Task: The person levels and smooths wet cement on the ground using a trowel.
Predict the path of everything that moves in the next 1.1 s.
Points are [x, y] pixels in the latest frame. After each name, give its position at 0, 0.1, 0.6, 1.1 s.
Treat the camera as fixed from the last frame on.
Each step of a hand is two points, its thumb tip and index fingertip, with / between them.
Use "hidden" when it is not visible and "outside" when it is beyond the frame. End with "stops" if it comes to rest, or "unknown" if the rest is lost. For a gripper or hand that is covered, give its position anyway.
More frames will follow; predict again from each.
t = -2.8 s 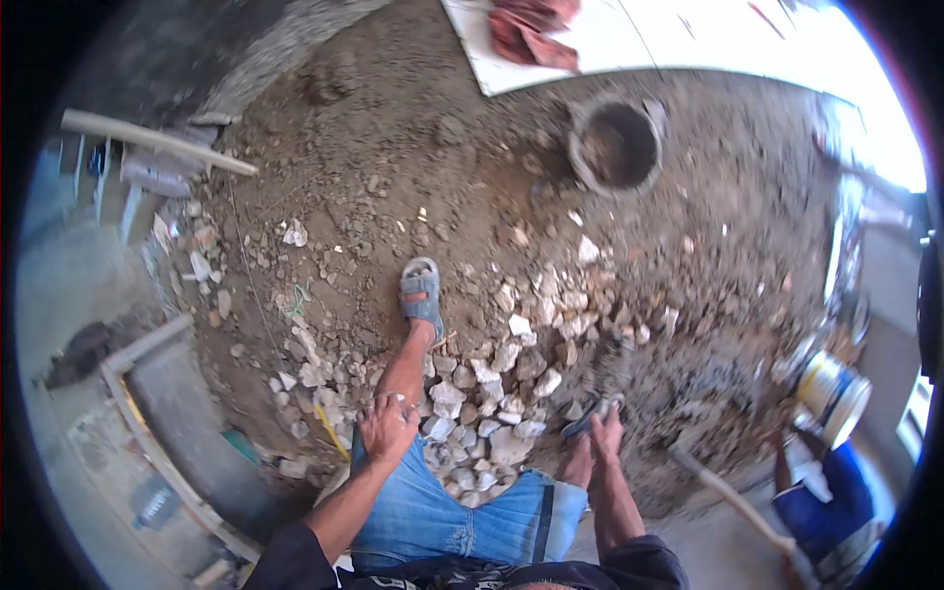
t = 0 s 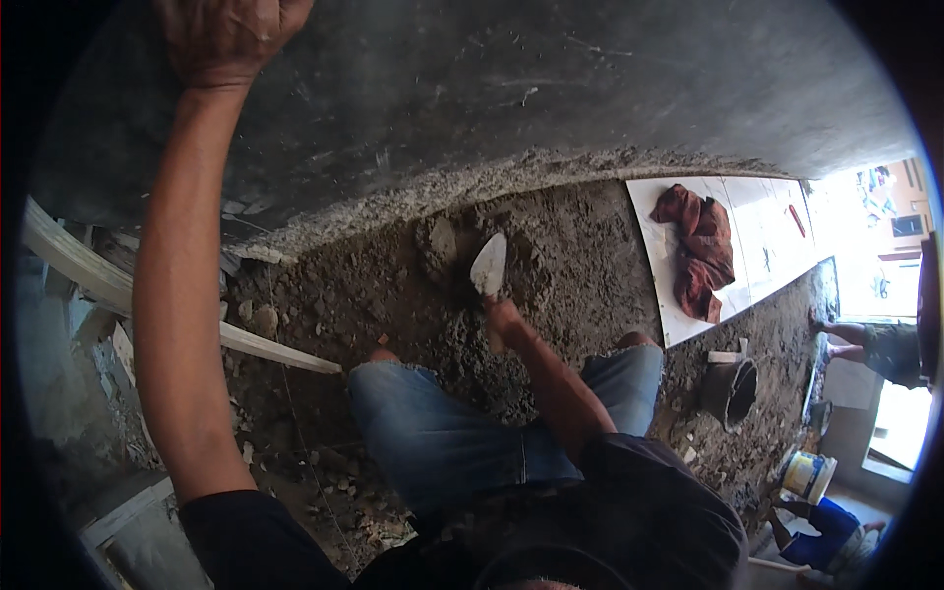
metal trowel with wooden handle: [488, 276] [469, 285] [551, 281] [570, 238]
right hand: [493, 297]/[494, 305] [467, 311]/[470, 313] [586, 293]/[592, 294] [562, 264]/[560, 273]

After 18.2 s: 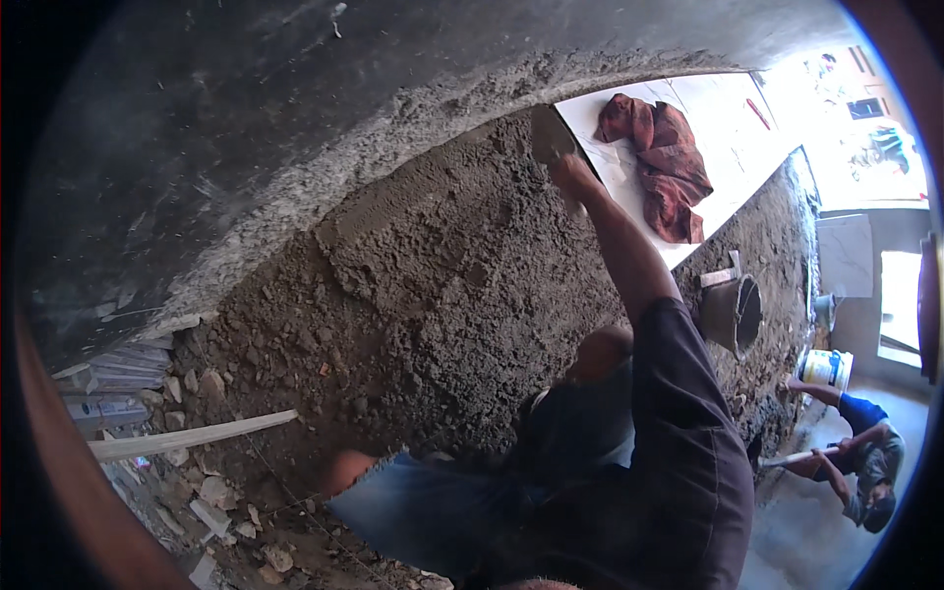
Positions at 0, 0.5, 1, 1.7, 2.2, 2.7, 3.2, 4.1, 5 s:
metal trowel with wooden handle: [552, 142] [574, 209] [543, 171] [540, 161] [592, 237] [563, 237] [522, 172] [548, 238] [567, 252]
right hand: [546, 171]/[549, 175] [570, 236]/[572, 240] [544, 204]/[546, 207] [523, 169]/[518, 177] [578, 241]/[568, 249] [563, 247]/[556, 257] [546, 204]/[550, 200] [559, 295]/[559, 287] [570, 278]/[567, 292]

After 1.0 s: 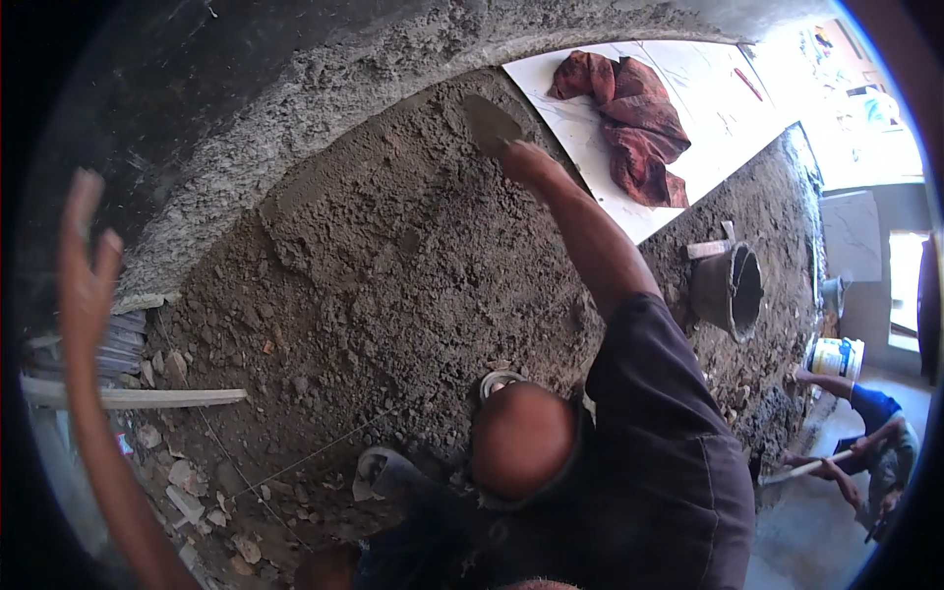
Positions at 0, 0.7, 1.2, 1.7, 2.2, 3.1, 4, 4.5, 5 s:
metal trowel with wooden handle: [496, 130] [490, 119] [552, 196] [521, 201] [468, 130] [493, 195] [524, 215] [540, 192] [565, 205]
left hand: [132, 268]/[108, 213] [429, 528]/[406, 465] [382, 510]/[361, 445] [372, 517]/[348, 455] [386, 524]/[363, 461] [400, 552]/[382, 488] [403, 554]/[388, 489] [400, 544]/[386, 480] [405, 540]/[396, 476]
right hand: [497, 165]/[502, 169] [470, 128]/[467, 138] [534, 201]/[525, 211] [522, 212]/[516, 223] [495, 162]/[502, 159] [509, 261]/[510, 252] [528, 245]/[528, 261] [550, 218]/[546, 229] [574, 244]/[582, 248]

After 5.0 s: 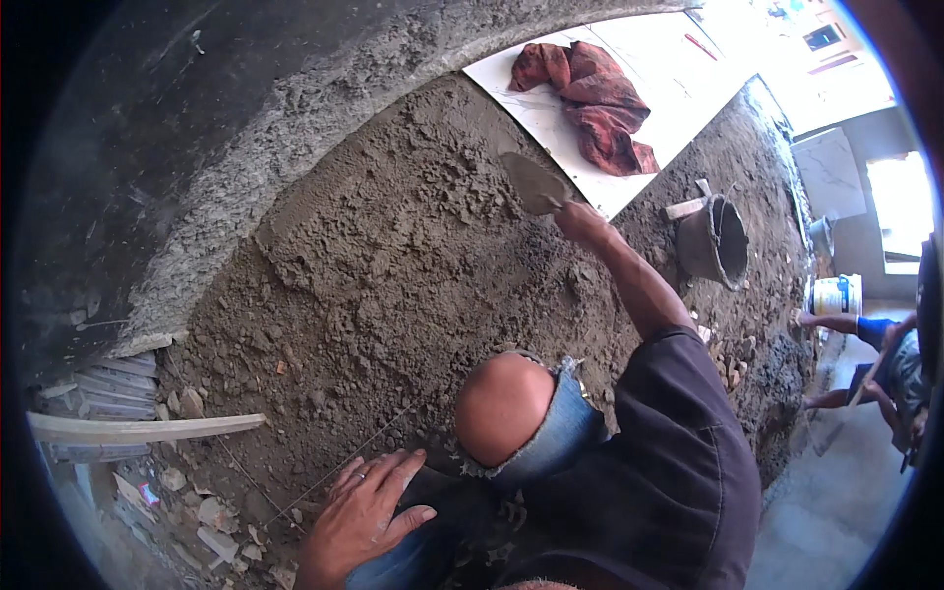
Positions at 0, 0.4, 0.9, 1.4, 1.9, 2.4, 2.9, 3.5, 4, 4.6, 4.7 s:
metal trowel with wooden handle: [540, 189] [531, 206] [496, 227] [444, 244] [519, 199] [504, 261] [447, 303] [548, 188] [553, 219] [558, 240] [551, 229]
right hand: [556, 223]/[565, 226] [542, 232]/[550, 240] [526, 253]/[525, 268] [494, 262]/[504, 257] [556, 219]/[562, 226] [540, 279]/[551, 281] [501, 313]/[509, 306] [564, 213]/[568, 220] [573, 244]/[586, 246] [563, 257]/[552, 271] [545, 237]/[531, 246]

